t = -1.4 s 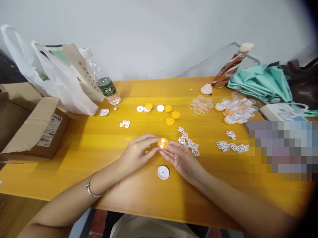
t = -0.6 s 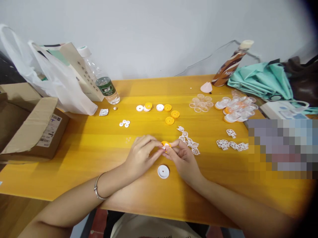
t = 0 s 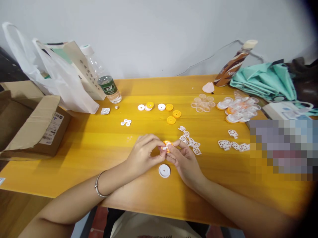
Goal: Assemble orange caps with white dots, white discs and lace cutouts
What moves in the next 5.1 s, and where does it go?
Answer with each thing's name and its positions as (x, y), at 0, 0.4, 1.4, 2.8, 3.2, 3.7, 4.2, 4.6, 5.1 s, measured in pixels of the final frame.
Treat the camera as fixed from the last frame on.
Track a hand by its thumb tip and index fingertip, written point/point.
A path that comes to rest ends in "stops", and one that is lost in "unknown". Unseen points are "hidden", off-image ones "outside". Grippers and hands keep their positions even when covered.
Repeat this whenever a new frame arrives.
orange cap with white dots: (166, 146) (166, 146) (173, 137) hidden hidden hidden hidden hidden hidden
large white disc: (164, 171) (164, 171) (162, 145) (164, 145) (164, 145) (164, 147) (162, 148) (160, 148) (163, 155)
left hand: (165, 151)/(165, 148) (164, 152)/(164, 152) (162, 153)/(166, 141) (163, 149)/(169, 141) (163, 150)/(168, 142) (163, 151)/(169, 145) (163, 154)/(167, 141) (163, 153)/(166, 145) (162, 160)/(169, 145)
right hand: (169, 145)/(172, 148) (168, 146)/(172, 148) (179, 136)/(177, 138) (171, 142)/(168, 144) (170, 144)/(168, 145) (169, 146)/(169, 148) (166, 148)/(167, 143) (164, 147)/(168, 138) (234, 126)/(242, 127)

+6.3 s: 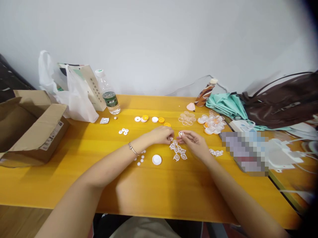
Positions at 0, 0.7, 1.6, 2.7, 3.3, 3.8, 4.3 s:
white lace cutout: (181, 134) (159, 115) (160, 113) (157, 120) (155, 121) (172, 105) (182, 104)
white lace cutout: (171, 139) (152, 118) (156, 119) (155, 126) (155, 128) hidden hidden
left hand: (170, 140)/(173, 138) (153, 117)/(154, 115) (155, 119)/(158, 111) (155, 128)/(161, 126) (155, 128)/(161, 125) (160, 128)/(163, 126) unknown
right hand: (181, 135)/(181, 132) (165, 119)/(165, 118) (163, 128)/(167, 120) (158, 134)/(160, 128) (158, 129)/(159, 129) (173, 115)/(174, 116) (178, 114)/(178, 115)

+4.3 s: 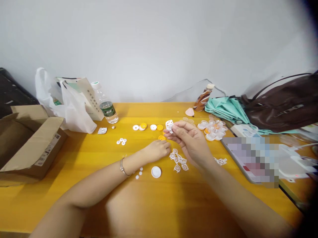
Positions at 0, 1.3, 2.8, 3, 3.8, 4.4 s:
white lace cutout: (170, 126) (158, 139) (160, 133) (157, 134) (156, 135) (153, 141)
white lace cutout: hidden (158, 136) (157, 150) (154, 148) (142, 124) (150, 139)
right hand: (173, 127)/(173, 126) (160, 137)/(157, 137) (162, 136)/(161, 136) (160, 137)/(160, 137) (160, 138)/(159, 138) (156, 144)/(153, 144)

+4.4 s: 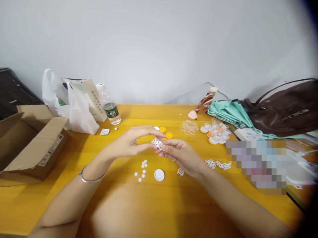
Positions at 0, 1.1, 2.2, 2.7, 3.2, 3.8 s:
large white disc: (160, 175) (160, 175) (160, 175) (160, 172) (162, 146) (161, 147)
left hand: (156, 146)/(165, 138) (156, 145)/(163, 138) (160, 139)/(160, 140) (156, 138)/(156, 137) (158, 142)/(162, 141) (159, 145)/(162, 146)
right hand: (161, 147)/(158, 146) (162, 147)/(160, 147) (161, 143)/(161, 146) (162, 177)/(159, 173) (157, 154)/(158, 144) (156, 155)/(152, 144)

